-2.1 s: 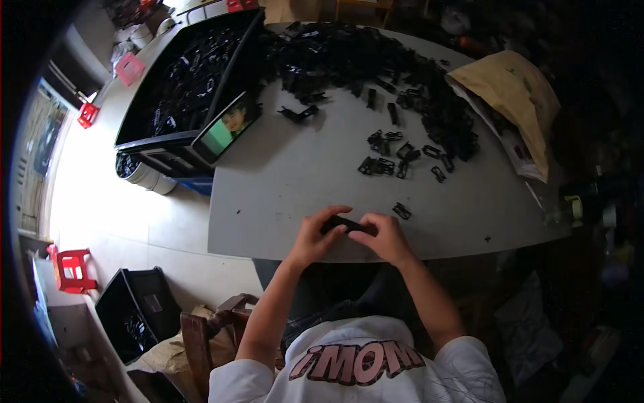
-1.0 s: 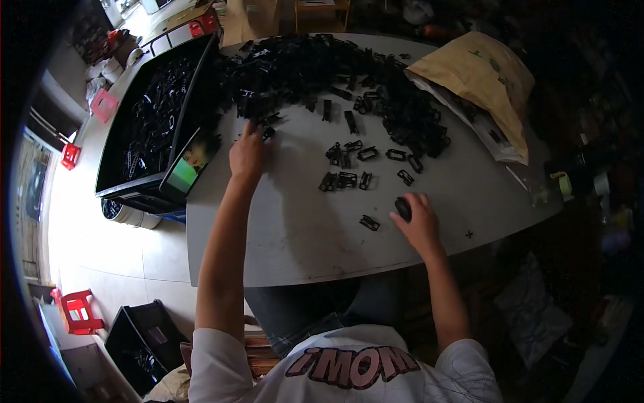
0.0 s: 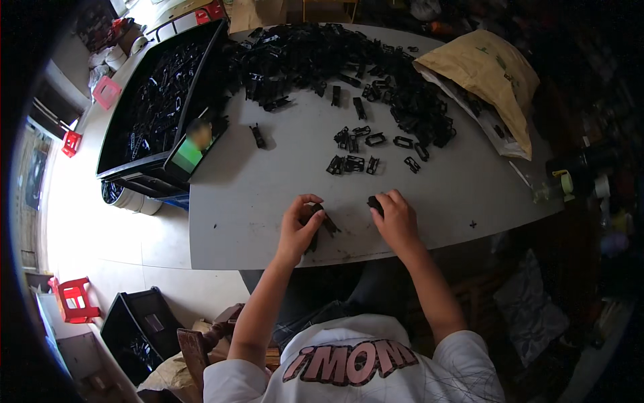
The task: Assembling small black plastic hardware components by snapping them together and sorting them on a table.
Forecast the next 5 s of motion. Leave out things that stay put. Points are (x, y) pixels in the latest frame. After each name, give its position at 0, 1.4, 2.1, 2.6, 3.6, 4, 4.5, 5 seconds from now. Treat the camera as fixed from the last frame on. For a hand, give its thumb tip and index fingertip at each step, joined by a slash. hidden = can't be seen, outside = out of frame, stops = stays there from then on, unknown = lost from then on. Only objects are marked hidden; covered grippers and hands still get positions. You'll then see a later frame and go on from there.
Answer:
black oval plastic shell: (374, 205) (350, 236) hidden hidden hidden hidden hidden hidden
long black plastic lever: (320, 217) (326, 235) hidden hidden hidden hidden hidden hidden
long black plastic lever: (258, 136) (258, 136) (258, 136) (262, 169) (319, 227) (319, 225) (318, 228) (328, 233)
small black slotted clip: (372, 165) (372, 165) (375, 196) (363, 208) (357, 206) hidden hidden hidden
black oval plastic shell: (375, 139) (375, 139) (375, 139) (375, 140) (367, 209) (342, 226) hidden hidden
left hand: (321, 211)/(321, 199) (335, 236)/(334, 225) (269, 162)/(268, 149) (258, 178)/(262, 169) (317, 232)/(318, 220) (322, 232)/(324, 219) (324, 230)/(325, 219) (325, 235)/(329, 221)
right hand: (374, 211)/(379, 198) (346, 246)/(354, 239) (377, 198)/(378, 189) (380, 144)/(379, 134) (363, 214)/(365, 200) (340, 231)/(340, 218) (333, 238)/(329, 225) (364, 201)/(372, 194)

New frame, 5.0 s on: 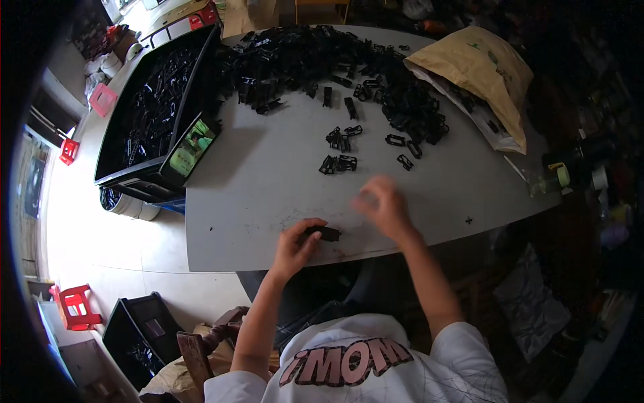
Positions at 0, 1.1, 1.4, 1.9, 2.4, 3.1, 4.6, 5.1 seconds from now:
black oval plastic shell: (395, 140) (390, 147) (392, 151) (406, 182) (384, 187) hidden hidden hidden
long black plastic lever: (327, 97) (314, 103) (310, 105) (272, 139) stops
long black plastic lever: (351, 108) (351, 108) (325, 126) (282, 159) (317, 203) (321, 223) hidden hidden
bunch of black plastic levers: hidden hidden hidden hidden hidden hidden (280, 69) (282, 96)
left hand: (319, 235)/(324, 221) (346, 104)/(335, 89) (316, 127)/(311, 115) (286, 164)/(277, 149) (309, 201)/(309, 185) (330, 226)/(329, 208) (284, 88)/(270, 68) (284, 112)/(273, 93)
right hand: (358, 201)/(366, 193) (387, 160)/(390, 151) (392, 159)/(394, 150) (398, 185)/(404, 175) (380, 193)/(385, 183) (337, 230)/(337, 214) (297, 74)/(308, 57) (288, 110)/(296, 92)

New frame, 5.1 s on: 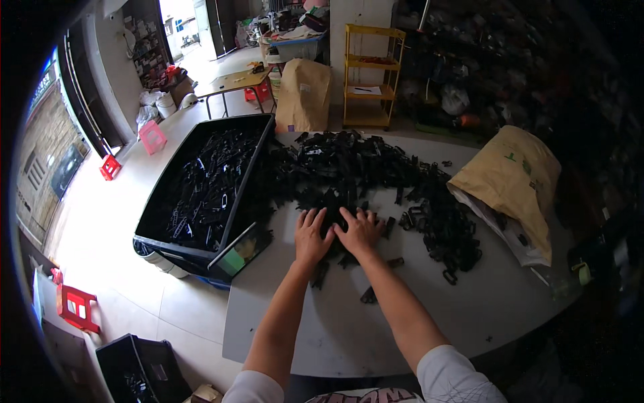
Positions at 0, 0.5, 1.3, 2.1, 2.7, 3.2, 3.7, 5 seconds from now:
bunch of black plastic levers: (332, 215) (322, 271) (311, 299) stops
black oval plastic shell: hidden hidden (383, 270) (439, 295) (428, 329) (427, 331) (407, 348) hidden
long black plastic lever: hidden hidden hidden (305, 341) (305, 341) (305, 341) (306, 339) (351, 369)
left hand: (331, 229)/(323, 209) (310, 286)/(302, 267) (340, 344)/(347, 321) (350, 355)/(358, 345) (380, 349)/(386, 341) (385, 349)/(392, 339) (294, 343)/(301, 329) (358, 366)/(356, 358)
right hand: (335, 226)/(344, 207) (319, 283)/(324, 264) (367, 306)/(369, 282) (433, 299)/(438, 287) (426, 333)/(433, 324) (425, 334)/(431, 325) (404, 353)/(408, 342) (366, 373)/(367, 363)

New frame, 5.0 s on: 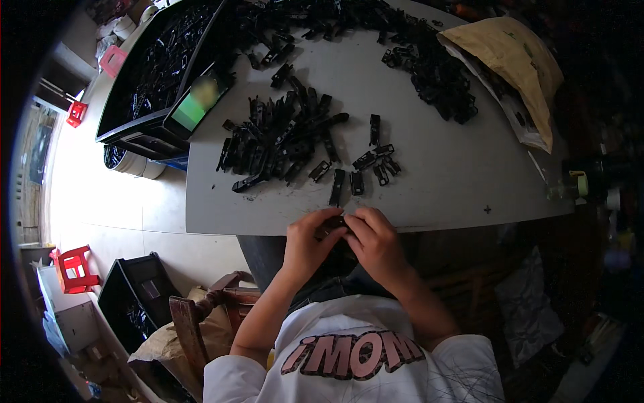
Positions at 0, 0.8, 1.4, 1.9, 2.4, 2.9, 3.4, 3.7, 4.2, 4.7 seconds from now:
long black plastic lever: (331, 225) (296, 215) (288, 211) (288, 212) (288, 210) hidden hidden hidden hidden hidden
bunch of black oval shells: (455, 106) (455, 106) (452, 102) (410, 123) (402, 121) stops
black oval plastic shell: hidden hidden hidden hidden (402, 139) (409, 172) (380, 200) (381, 203) (344, 216) hidden
small black slotted clip: hidden (362, 188) (376, 199) (376, 199) (376, 199) (376, 199) hidden hidden hidden hidden
long black plastic lever: hidden hidden hidden hidden hidden hidden hidden hidden (307, 213) (327, 233)
left hand: (339, 225)/(337, 214) (303, 216)/(307, 210) (293, 205)/(298, 200) (294, 204)/(297, 201) (294, 202)/(297, 198) (319, 178)/(316, 166) (286, 186)/(286, 176) (299, 176)/(293, 159) (312, 218)/(313, 200) (334, 241)/(336, 214)
right hand: (350, 235)/(350, 218) (362, 205)/(361, 176) (446, 113)/(463, 96) (405, 136)/(416, 113) (397, 138)/(401, 130) (402, 177)/(412, 165) (375, 204)/(385, 191) (377, 208)/(385, 194) (348, 224)/(346, 204) (346, 243)/(337, 225)

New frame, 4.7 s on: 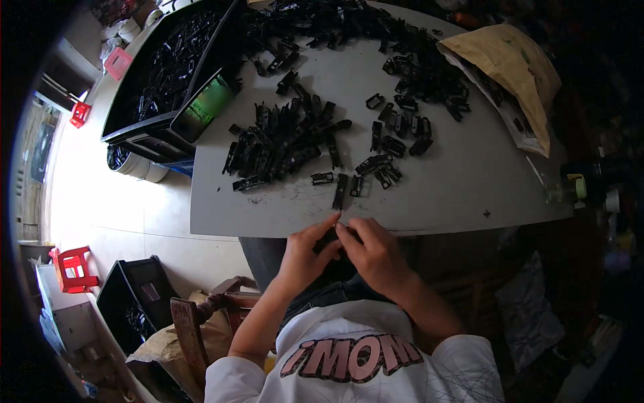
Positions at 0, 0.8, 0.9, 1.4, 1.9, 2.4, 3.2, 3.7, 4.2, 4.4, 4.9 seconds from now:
long black plastic lever: (330, 236) (293, 229) (289, 222) hidden hidden hidden hidden hidden hidden hidden hidden
small black slotted clip: (356, 185) (360, 188) (365, 194) (367, 200) (367, 200) (370, 195) hidden hidden hidden hidden hidden
long black plastic lever: (340, 191) (340, 191) (340, 191) (337, 194) (334, 212) (339, 224) (337, 242) hidden hidden hidden hidden
black oval plastic shell: (393, 146) (393, 146) (393, 146) (393, 146) (393, 146) (393, 146) (393, 146) (393, 146) (393, 147) (410, 163) (386, 206)
black oval plastic shell: (421, 146) (421, 146) (421, 146) (420, 146) (387, 191) (377, 200) (359, 244) hidden hidden hidden hidden
small black slotted clip: (322, 178) (322, 178) (322, 178) (322, 178) (322, 178) (322, 178) (322, 178) (313, 179) (344, 203) stops
long black plastic lever: (248, 183) (248, 183) (248, 183) (248, 183) (248, 183) (248, 183) (248, 183) (245, 182) (275, 204) (305, 214) (319, 218)
left hand: (337, 243)/(340, 217) (307, 225)/(306, 220) (298, 218)/(301, 213) (327, 196)/(344, 182) (322, 223)/(325, 206) (332, 233)/(334, 215) (345, 248)/(345, 234) (250, 196)/(247, 178) (264, 208)/(265, 199) (292, 212)/(293, 203) (311, 222)/(313, 210)
right hand: (349, 246)/(341, 227) (360, 201)/(363, 190) (366, 203)/(369, 192) (395, 162)/(399, 156) (387, 195)/(394, 181) (374, 210)/(379, 198) (350, 254)/(361, 247) (318, 193)/(324, 180) (399, 154)/(399, 140) (408, 169)/(411, 157) (385, 211)/(394, 198)

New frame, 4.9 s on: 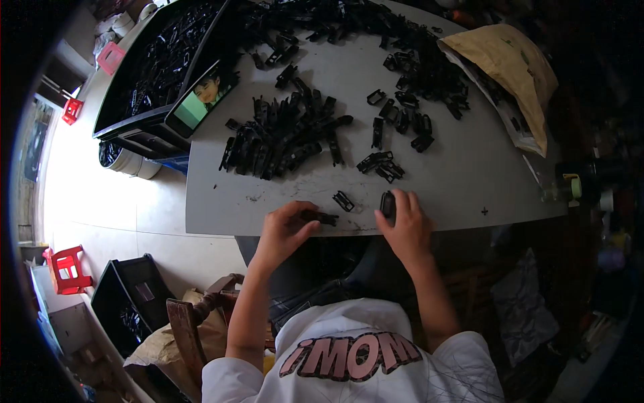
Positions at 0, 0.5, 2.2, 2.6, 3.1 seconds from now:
black oval plastic shell: (387, 205) (339, 202) hidden hidden hidden
long black plastic lever: (303, 153) (303, 153) (304, 151) (312, 188) (319, 203)
black oval plastic shell: (422, 142) (422, 142) (422, 142) (425, 142) (433, 170)
left hand: (309, 220)/(311, 208) (312, 224)/(314, 206) (305, 158)/(301, 141) (323, 188)/(318, 163) (320, 199)/(322, 185)
right hand: (384, 208)/(394, 196) (342, 208)/(347, 187) (367, 203)/(370, 200) (425, 144)/(434, 137) (442, 172)/(443, 165)

